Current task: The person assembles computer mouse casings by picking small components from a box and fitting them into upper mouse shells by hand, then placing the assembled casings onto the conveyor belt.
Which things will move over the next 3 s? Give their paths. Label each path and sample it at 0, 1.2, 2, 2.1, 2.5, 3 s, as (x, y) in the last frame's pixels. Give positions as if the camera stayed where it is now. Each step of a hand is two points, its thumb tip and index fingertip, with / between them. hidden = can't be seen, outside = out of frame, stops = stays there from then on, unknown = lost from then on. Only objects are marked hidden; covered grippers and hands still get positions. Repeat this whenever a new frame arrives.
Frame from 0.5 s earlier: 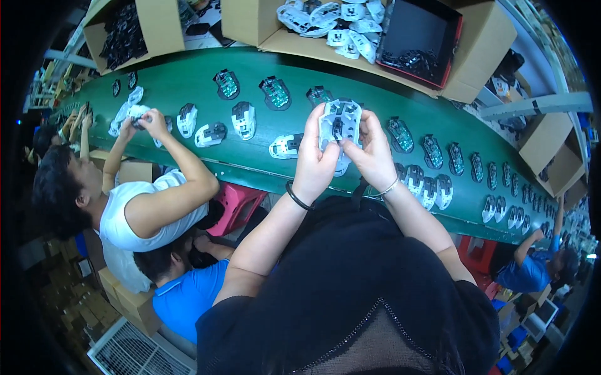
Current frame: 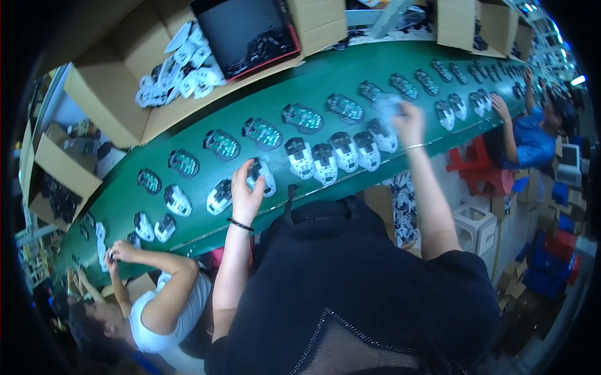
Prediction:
white and black mouse shell: (388, 111) (421, 126) stops
white and black mouse shell: (262, 176) (215, 202) stops
white and black mouse shell: (382, 135) (355, 144) (269, 166) (243, 171) (208, 183) (192, 158)
white and black mouse shell: (299, 157) (273, 171) (229, 195) (229, 195) hidden hidden
white and black mouse shell: (324, 162) (298, 176) (242, 189) stops
white and black mouse shell: (367, 150) (347, 159) (300, 172) stops
left hand: (262, 180)/(248, 159) (296, 187)/(285, 163) (255, 167)/(263, 152) (235, 165)/(253, 154) (202, 180)/(216, 169) (195, 155)/(197, 141)
right hand: (394, 119)/(393, 106) (345, 171)/(349, 138) (290, 154)/(286, 139) (264, 127)/(261, 121) (249, 44)/(247, 42) (224, 120)/(217, 107)

